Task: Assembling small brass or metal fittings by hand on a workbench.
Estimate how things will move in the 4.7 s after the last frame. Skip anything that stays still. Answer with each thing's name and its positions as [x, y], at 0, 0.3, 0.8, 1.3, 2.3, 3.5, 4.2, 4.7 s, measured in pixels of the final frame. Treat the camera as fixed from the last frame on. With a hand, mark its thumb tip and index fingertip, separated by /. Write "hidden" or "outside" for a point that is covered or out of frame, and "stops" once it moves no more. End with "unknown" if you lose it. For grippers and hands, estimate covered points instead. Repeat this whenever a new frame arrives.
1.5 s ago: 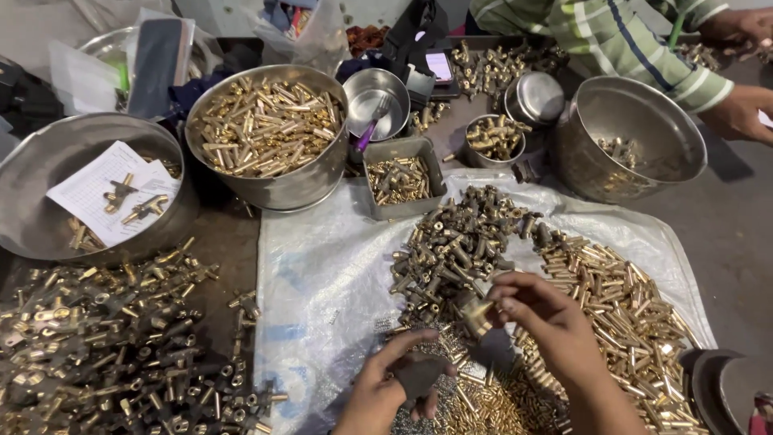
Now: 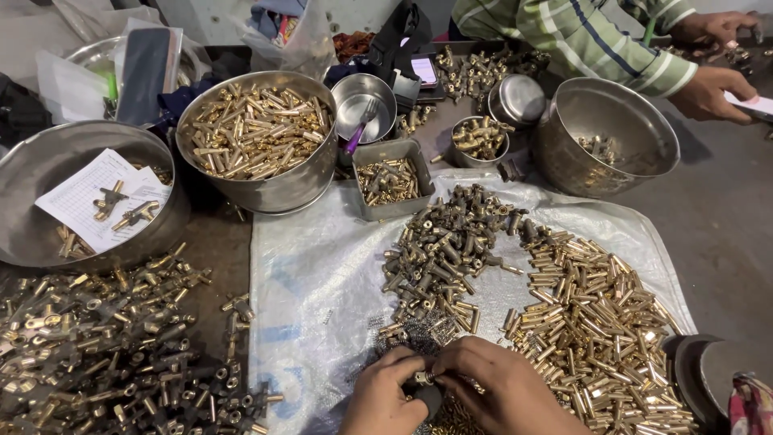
brass valve fitting: [422, 378] [417, 365] [417, 367] [417, 367] [417, 394] [408, 406] stops
left hand: [419, 395]/[425, 364] [436, 377]/[433, 342] [431, 389]/[443, 361] [418, 396]/[424, 354] [419, 361]/[430, 377] [412, 351]/[419, 383] [417, 352]/[428, 381] [413, 365]/[428, 386]
right hand: [448, 387]/[444, 372] [494, 326]/[481, 297] [475, 332]/[481, 308] [452, 377]/[438, 357] [486, 342]/[480, 329] [433, 397]/[434, 377] [439, 394]/[438, 384] [436, 396]/[435, 386]

